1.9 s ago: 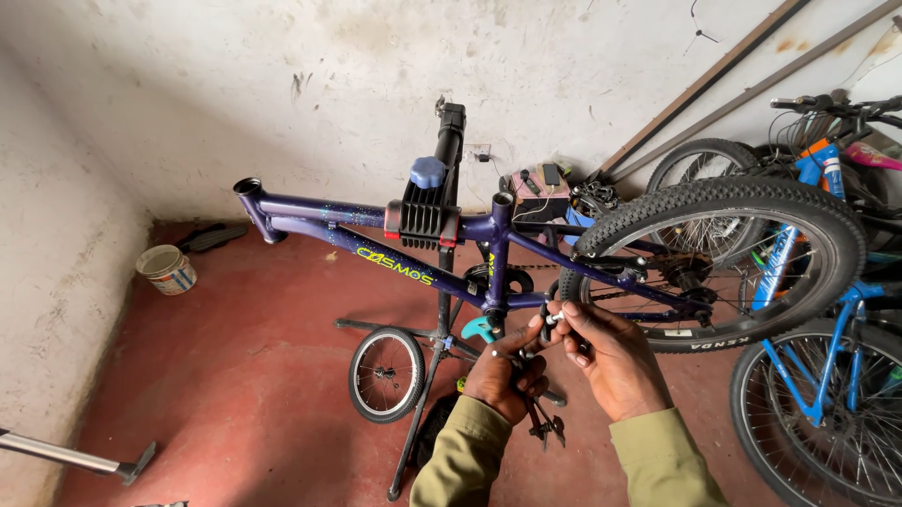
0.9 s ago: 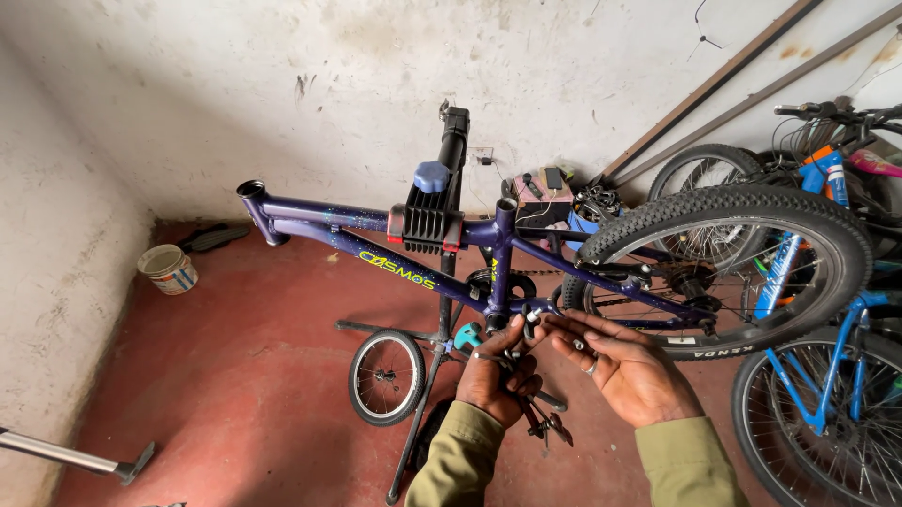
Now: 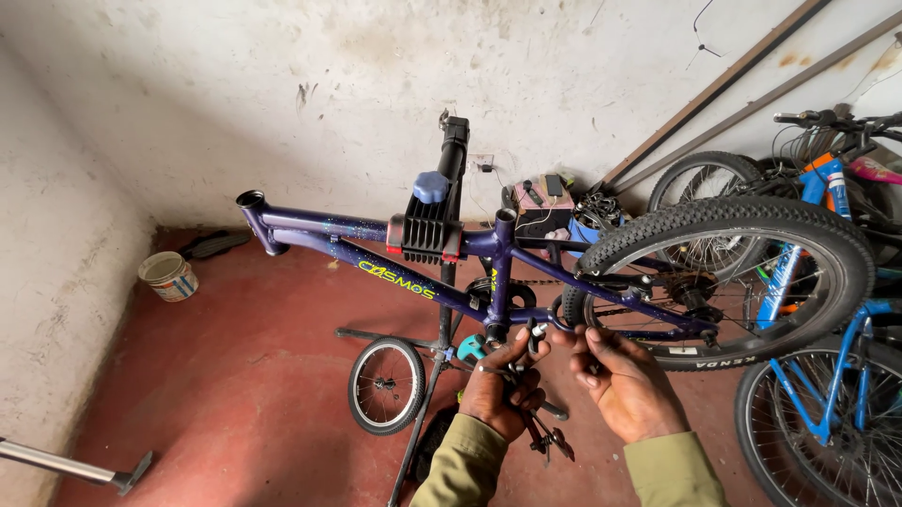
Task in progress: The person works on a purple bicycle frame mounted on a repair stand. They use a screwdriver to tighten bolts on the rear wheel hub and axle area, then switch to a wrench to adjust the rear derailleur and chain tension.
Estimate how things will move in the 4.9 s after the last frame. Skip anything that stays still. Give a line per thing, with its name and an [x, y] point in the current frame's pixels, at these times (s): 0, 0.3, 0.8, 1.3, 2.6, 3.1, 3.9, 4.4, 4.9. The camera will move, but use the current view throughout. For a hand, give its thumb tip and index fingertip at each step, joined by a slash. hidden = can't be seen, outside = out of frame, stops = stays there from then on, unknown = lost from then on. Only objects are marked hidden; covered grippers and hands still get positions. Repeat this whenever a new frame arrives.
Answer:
small silver nut: hidden hidden hidden hidden [584, 329] [568, 342] [568, 352] [578, 353] [581, 354]
left hand: [527, 332]/[532, 338] [533, 335]/[540, 338] [535, 331]/[540, 344] [541, 337]/[540, 352] [538, 337]/[544, 346] [542, 340]/[544, 358] [543, 344]/[542, 361] [550, 345]/[550, 359] [554, 348]/[556, 362]
right hand: [590, 337]/[578, 338] [560, 336]/[555, 329] [561, 337]/[552, 327] [559, 342]/[556, 336] [589, 339]/[578, 320] [572, 350]/[565, 333] [572, 356]/[567, 353] [591, 334]/[581, 384] [593, 331]/[584, 387]

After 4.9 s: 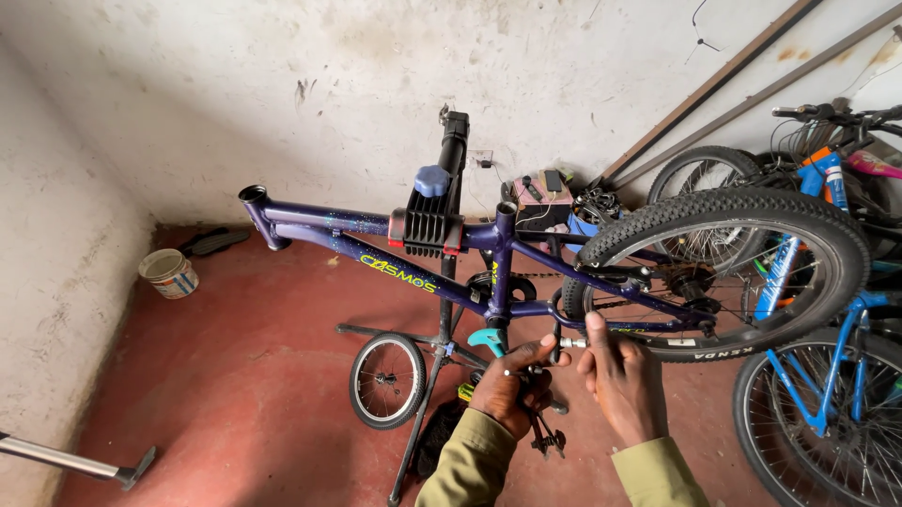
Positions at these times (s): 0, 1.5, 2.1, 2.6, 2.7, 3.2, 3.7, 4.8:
teal T-handle hex key: [492, 344] [504, 333] [583, 334] [775, 196] [798, 182] [785, 184] [729, 198] [716, 194]
black V-brake arm assembly: [534, 394] [546, 387] [581, 432] [624, 416] [622, 411] [627, 364] [637, 353] [660, 366]
left hand: [553, 337]/[555, 352] [547, 334]/[554, 336] [613, 351]/[633, 338] [631, 339]/[627, 361] [621, 326]/[623, 344] [617, 312]/[631, 307] [640, 302]/[634, 304] [645, 272]/[633, 308]
right hand: [592, 321]/[583, 376] [574, 344]/[566, 343] [577, 346]/[576, 316] [787, 182]/[799, 164] [817, 160]/[832, 145] [802, 161]/[814, 150] [722, 154]/[769, 123] [721, 100]/[729, 131]

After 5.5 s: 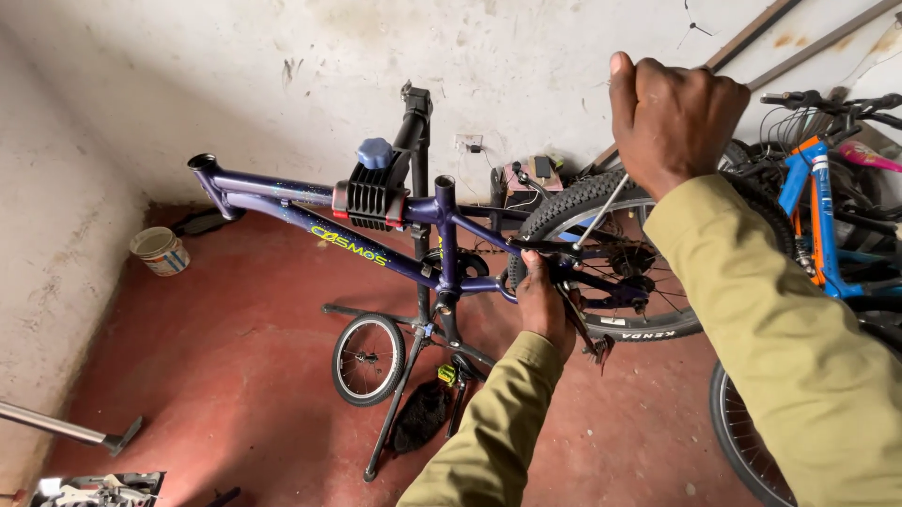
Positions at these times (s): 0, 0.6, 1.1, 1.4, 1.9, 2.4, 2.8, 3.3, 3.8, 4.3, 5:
teal T-handle hex key: [624, 180] [640, 162] [699, 152] [644, 221] [613, 225] [597, 230] [610, 222] [609, 218] [601, 216] [606, 205] [636, 213]
black V-brake arm assembly: [578, 320] [568, 319] [567, 319] [566, 313] [557, 311] [557, 314] [553, 314] [559, 317] [561, 320] [564, 313] [562, 325]
left hand: [526, 251]/[559, 268] [520, 249]/[557, 267] [526, 245]/[556, 270] [524, 245]/[562, 265] [524, 235]/[555, 263] [523, 242]/[554, 272] [523, 239]/[560, 262] [513, 237]/[565, 252] [513, 241]/[559, 256] [520, 241]/[558, 257] [516, 234]/[561, 255]
right hand: [617, 57]/[641, 105] [623, 88]/[629, 116] [682, 98]/[680, 83] [613, 205]/[622, 209] [588, 209]/[602, 211] [575, 195]/[574, 239] [573, 208]/[581, 217] [583, 194]/[630, 229] [591, 189]/[626, 216] [585, 200]/[615, 210] [611, 187]/[616, 185]

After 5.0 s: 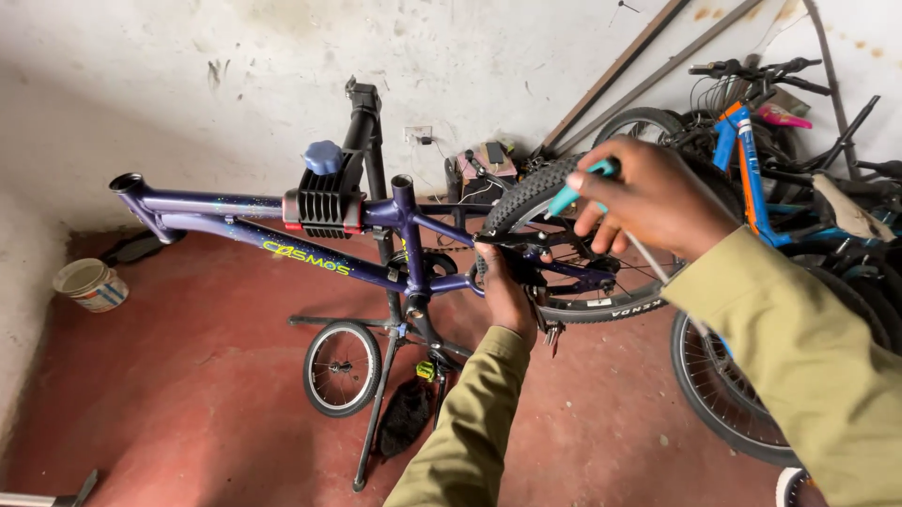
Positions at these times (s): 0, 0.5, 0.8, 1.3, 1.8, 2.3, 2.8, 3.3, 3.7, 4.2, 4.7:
teal T-handle hex key: [603, 197] [575, 214] [562, 209] [575, 213] [574, 213] [576, 197] [581, 196] [636, 153] [628, 113] [607, 119] [607, 113]
right hand: [578, 174]/[581, 170] [556, 189]/[558, 210] [555, 182]/[561, 212] [546, 181]/[554, 201] [540, 195]/[559, 217] [540, 183]/[592, 214] [551, 196]/[596, 185] [641, 98]/[638, 114] [661, 61]/[633, 69] [635, 75]/[605, 77] [578, 88]/[584, 78]

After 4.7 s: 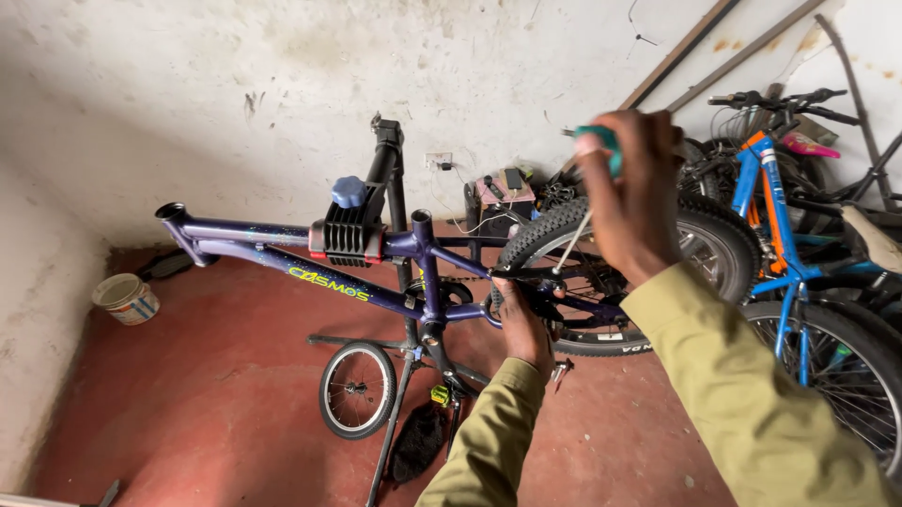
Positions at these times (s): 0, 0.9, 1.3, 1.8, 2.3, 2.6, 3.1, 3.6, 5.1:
teal T-handle hex key: [609, 169] [621, 171] [622, 173] [627, 174] [622, 172] [618, 163] [617, 162] [615, 167] [634, 181]
right hand: [581, 146]/[588, 136] [619, 125]/[611, 131] [635, 146]/[654, 159] [610, 152]/[628, 148] [647, 159]/[610, 134] [640, 159]/[627, 114] [644, 154]/[606, 114] [639, 156]/[614, 133] [624, 151]/[634, 156]

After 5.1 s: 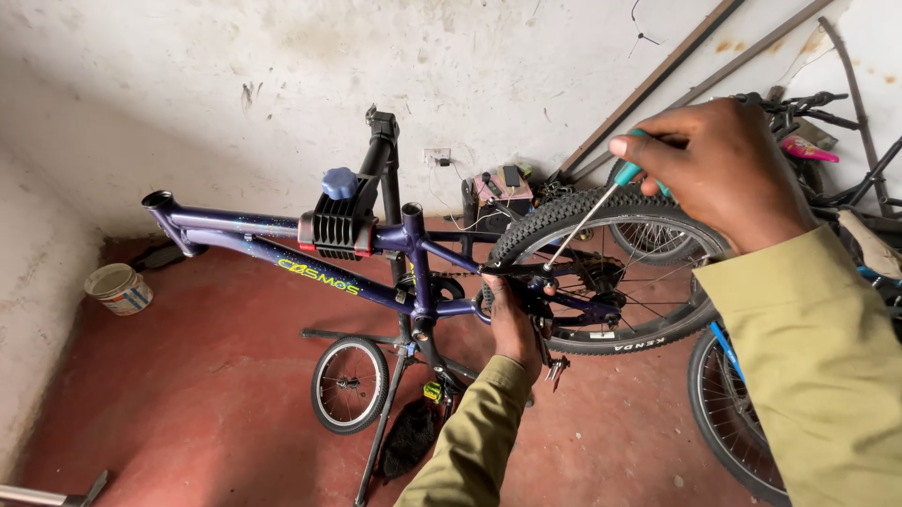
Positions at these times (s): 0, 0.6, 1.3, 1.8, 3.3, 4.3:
teal T-handle hex key: [626, 173] [608, 174] [616, 163] [591, 164] [593, 179] [604, 172]
right hand: [616, 142]/[627, 149] [616, 139]/[596, 144] [623, 109]/[620, 108] [594, 159]/[586, 84] [575, 151]/[616, 198] [557, 166]/[606, 131]

